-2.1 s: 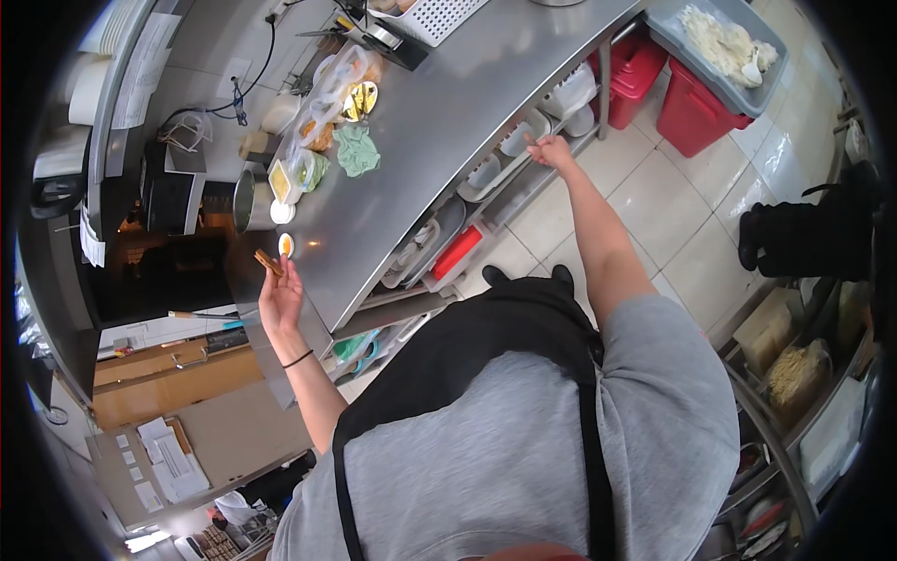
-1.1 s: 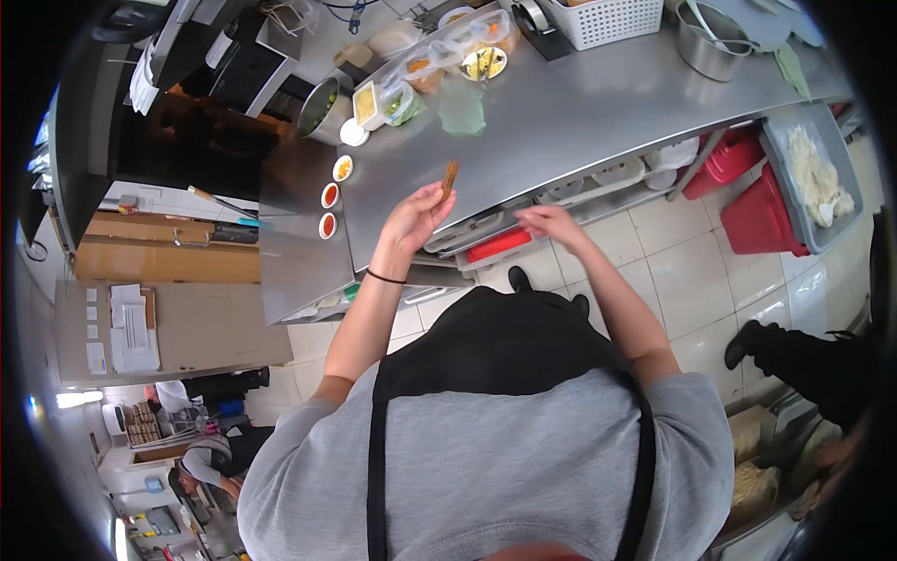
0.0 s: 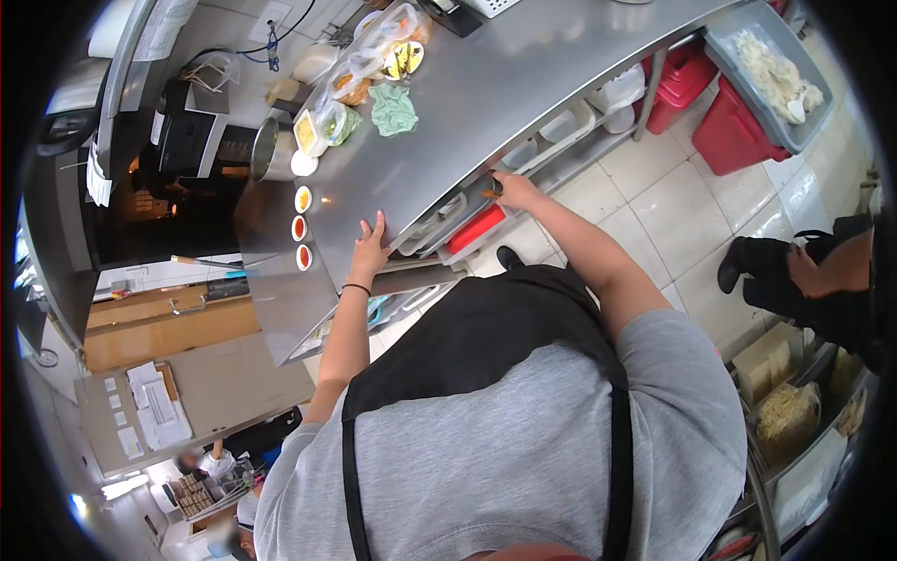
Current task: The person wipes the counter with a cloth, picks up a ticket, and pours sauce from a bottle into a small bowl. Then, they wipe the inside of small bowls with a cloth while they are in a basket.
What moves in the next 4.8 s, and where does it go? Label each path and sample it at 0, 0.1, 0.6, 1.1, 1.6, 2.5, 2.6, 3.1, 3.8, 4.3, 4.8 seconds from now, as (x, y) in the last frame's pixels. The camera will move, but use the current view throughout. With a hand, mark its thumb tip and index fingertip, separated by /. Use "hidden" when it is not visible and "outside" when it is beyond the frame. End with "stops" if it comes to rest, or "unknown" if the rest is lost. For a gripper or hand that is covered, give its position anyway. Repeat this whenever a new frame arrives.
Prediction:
brown wooden-handled utensil: (492, 192) (482, 195) (489, 206) (500, 176) hidden hidden hidden hidden hidden hidden hidden
white paper order ticket: hidden hidden hidden hidden (153, 128) (145, 134) (142, 145) (291, 164) outside outside hidden
second white paper order ticket: hidden hidden hidden hidden hidden hidden hidden (274, 187) (276, 167) (288, 154) (349, 129)
left hand: (388, 247)/(380, 207) (388, 248)/(380, 206) (387, 247)/(380, 206) (385, 248)/(378, 208) (377, 243)/(366, 212) (143, 149)/(135, 155) (146, 161)/(136, 166) (257, 170)/(268, 147) (284, 165)/(279, 154) (297, 154)/(294, 142) (354, 134)/(355, 113)
right hand: (497, 198)/(495, 173) (490, 198)/(488, 173) (496, 204)/(493, 180) (504, 182)/(506, 184) (496, 177)/(496, 181) (351, 204)/(354, 200) (331, 195)/(332, 185) (283, 167)/(268, 159) outside outside (355, 44)/(362, 23)

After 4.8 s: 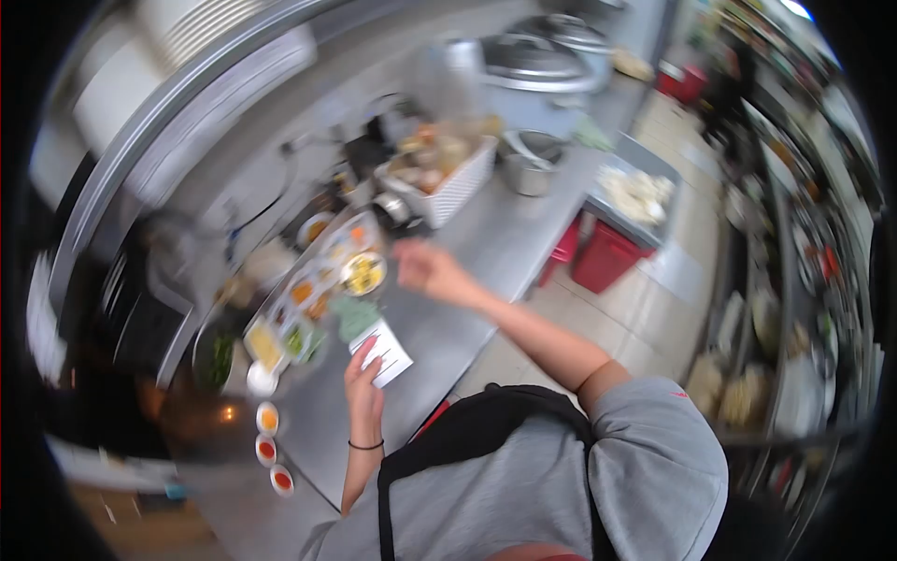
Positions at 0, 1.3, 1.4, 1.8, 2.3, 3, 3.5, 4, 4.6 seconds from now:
second white paper order ticket: (383, 352) (733, 265) (759, 263) (822, 304) hidden hidden hidden hidden hidden
left hand: (381, 356)/(374, 334) (561, 304)/(562, 301) (581, 294)/(580, 292) (674, 275)/(674, 273) (708, 314)/(704, 313) (756, 316)/(753, 314) (752, 361)/(750, 362) (687, 406)/(684, 411) (637, 433)/(636, 437)
right hand: (399, 269)/(397, 245) (737, 277)/(737, 264) (763, 277)/(764, 264) (823, 324)/(826, 310) unknown

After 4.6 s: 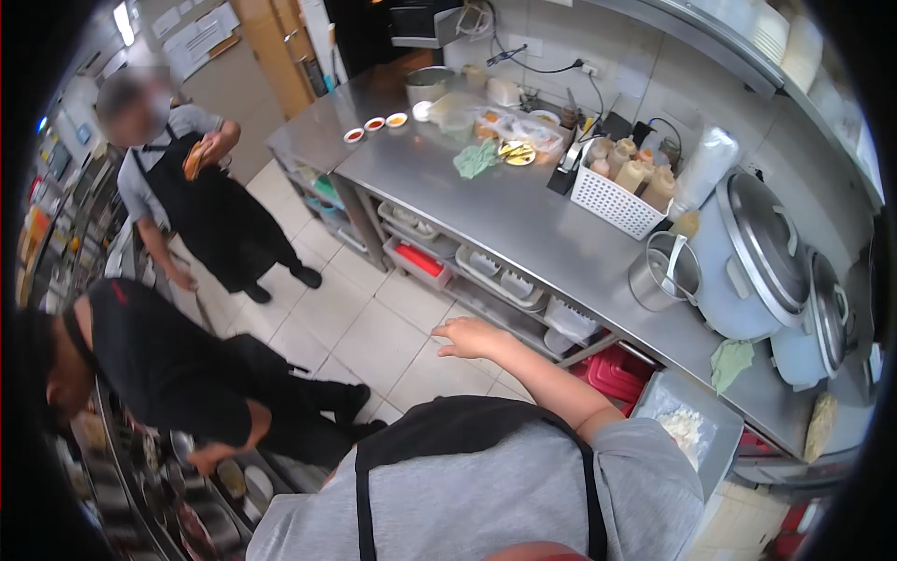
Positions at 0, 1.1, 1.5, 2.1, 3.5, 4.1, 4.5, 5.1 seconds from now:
squeeze bottle of brown sauce: (684, 227) (671, 195) (633, 144) (526, 185) (496, 197) (503, 201) (659, 168) (680, 209)
small white sauce bowl: (423, 109) (423, 109) (423, 107) (419, 105) (476, 146) (487, 144) (481, 145) (362, 140)
left hand: (381, 436)/(377, 437) (406, 139)/(405, 142) (416, 106)/(410, 106) (413, 96)/(411, 96) (465, 136)/(474, 138) (475, 133)/(485, 137) (469, 136)/(475, 139) (355, 143)/(357, 145)
right hand: (441, 353)/(435, 332) (653, 167)/(677, 165) (593, 90)/(643, 83) (497, 146)/(544, 145) (478, 150)/(483, 168) (489, 164)/(503, 170) (612, 134)/(648, 134) (654, 181)/(677, 193)

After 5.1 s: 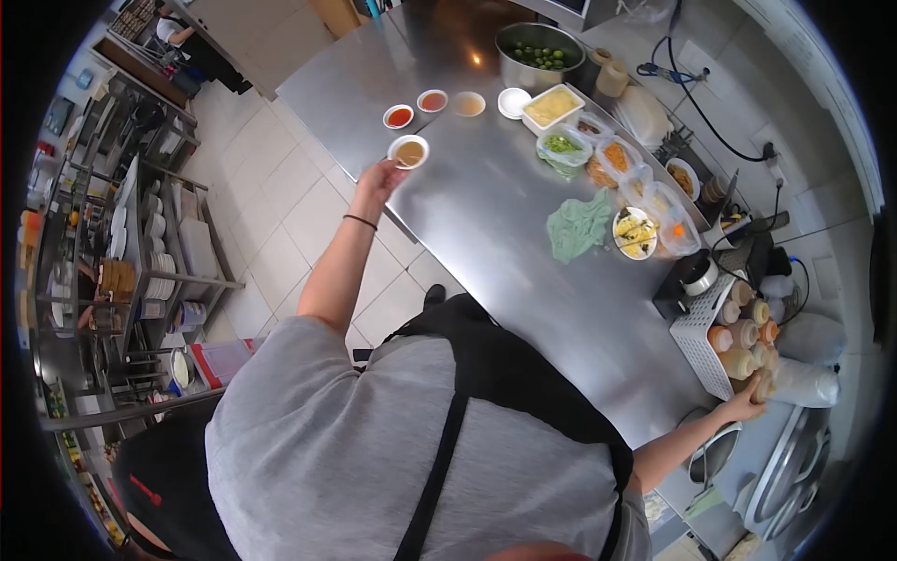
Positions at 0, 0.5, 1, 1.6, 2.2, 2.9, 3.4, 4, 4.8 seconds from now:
small white sauce bowl: (408, 151) (370, 128) (400, 127) stops
white plastic basket of small bowls: hidden hidden hidden hidden (454, 318) (441, 381) (436, 429) (481, 226) (486, 223)
stack of small white bowls: hidden hidden hidden hidden (465, 297) (465, 297) (465, 297) (465, 297) (499, 180)
left hand: (395, 157)/(399, 156) (360, 129)/(359, 126) (384, 128)/(385, 127) (373, 207)/(378, 208) (455, 238)/(458, 227) (439, 319)/(442, 315) (436, 349)/(445, 346) (415, 174)/(419, 162) (489, 189)/(507, 167)
right hand: (757, 372)/(765, 393) (613, 462)/(609, 471) (454, 249)/(448, 241) (478, 269)/(480, 263) (441, 354)/(443, 353) (421, 440)/(431, 438) (388, 503)/(407, 502) (545, 311)/(556, 307) (517, 183)/(517, 181)

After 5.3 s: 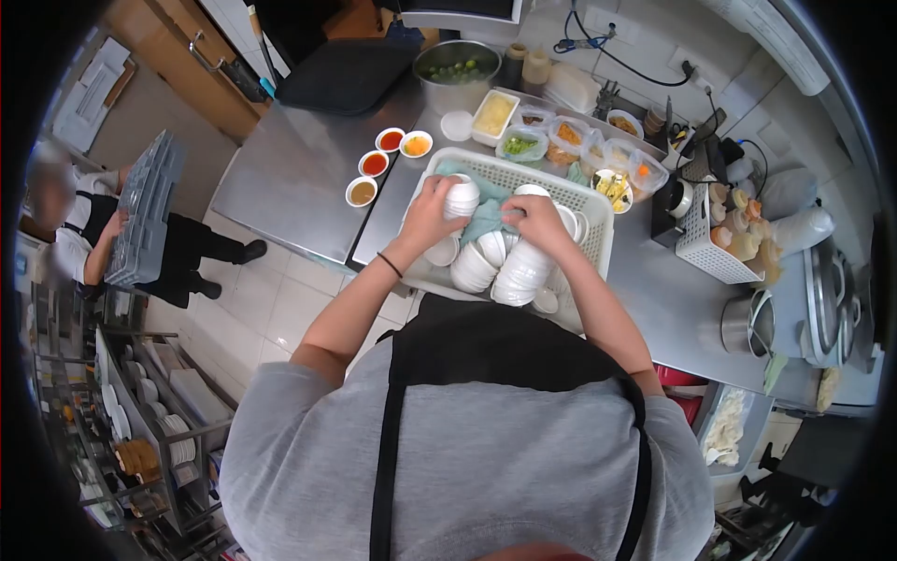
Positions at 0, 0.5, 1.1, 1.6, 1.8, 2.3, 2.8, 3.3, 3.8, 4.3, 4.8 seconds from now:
teal fluffy towel: (485, 208) (478, 213) (565, 159) (556, 190) (520, 199) (517, 181) (608, 188) (625, 241) (620, 281) (532, 244) (521, 252)
small white bowl: hidden hidden hidden hidden hidden hidden hidden hidden hidden (462, 220) (476, 208)
left hand: (464, 214)/(460, 177) (455, 203)/(464, 180) (518, 203)/(518, 179) (460, 143)/(473, 135) (446, 106)/(464, 86) (417, 9)/outside outside (606, 83)/(609, 72) (434, 231)/(443, 226) (445, 212)/(441, 205) (454, 192)/(458, 180)
right hand: (509, 216)/(506, 207) (520, 193)/(511, 185) (622, 110)/(628, 98) (658, 164)/(659, 158) (602, 187)/(604, 193) (597, 230)/(597, 198) (713, 185)/(716, 165) (739, 234)/(733, 200) (625, 234)/(618, 215) (516, 212)/(515, 197) (508, 189)/(513, 189)

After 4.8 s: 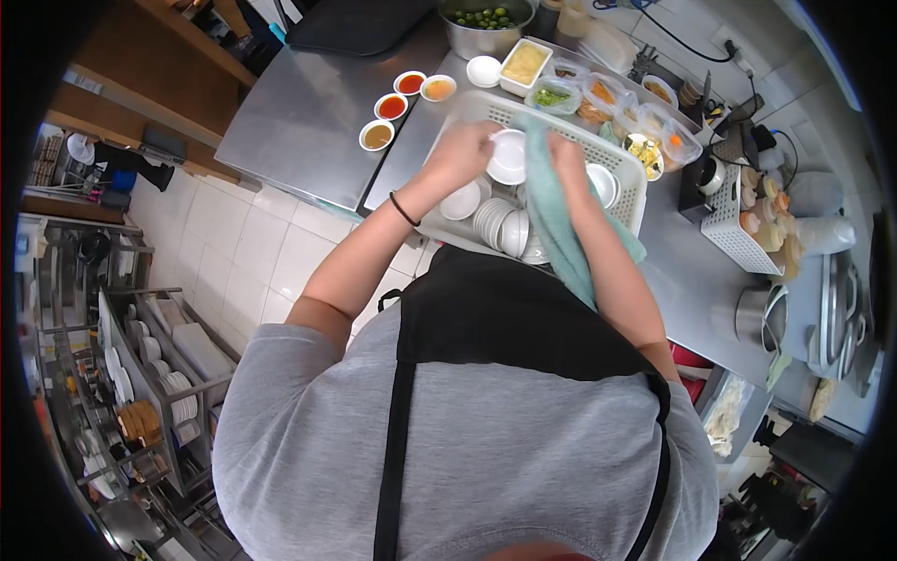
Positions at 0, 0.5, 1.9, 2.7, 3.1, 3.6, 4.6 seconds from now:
teal fluffy towel: (556, 208) (580, 197) (587, 199) (555, 208) (564, 201) (596, 194) (552, 205)
small white bowl: (507, 156) (404, 177) (404, 177) hidden hidden hidden hidden
small white bowl: hidden hidden (468, 184) (524, 149) (499, 160) (467, 163) (402, 172)
small white bowl: hidden hidden hidden hidden (464, 194) (464, 194) (508, 165)
left hand: (484, 137)/(488, 124) (406, 153)/(410, 142) (386, 162)/(382, 158) (524, 145)/(525, 137) (474, 138)/(477, 131) (437, 155)/(429, 146) (490, 145)/(494, 133)
right hand: (540, 140)/(546, 141) (583, 147)/(570, 144) (589, 145)/(579, 143) (546, 156)/(553, 134) (554, 153)/(556, 156) (616, 149)/(604, 141) (542, 147)/(541, 141)

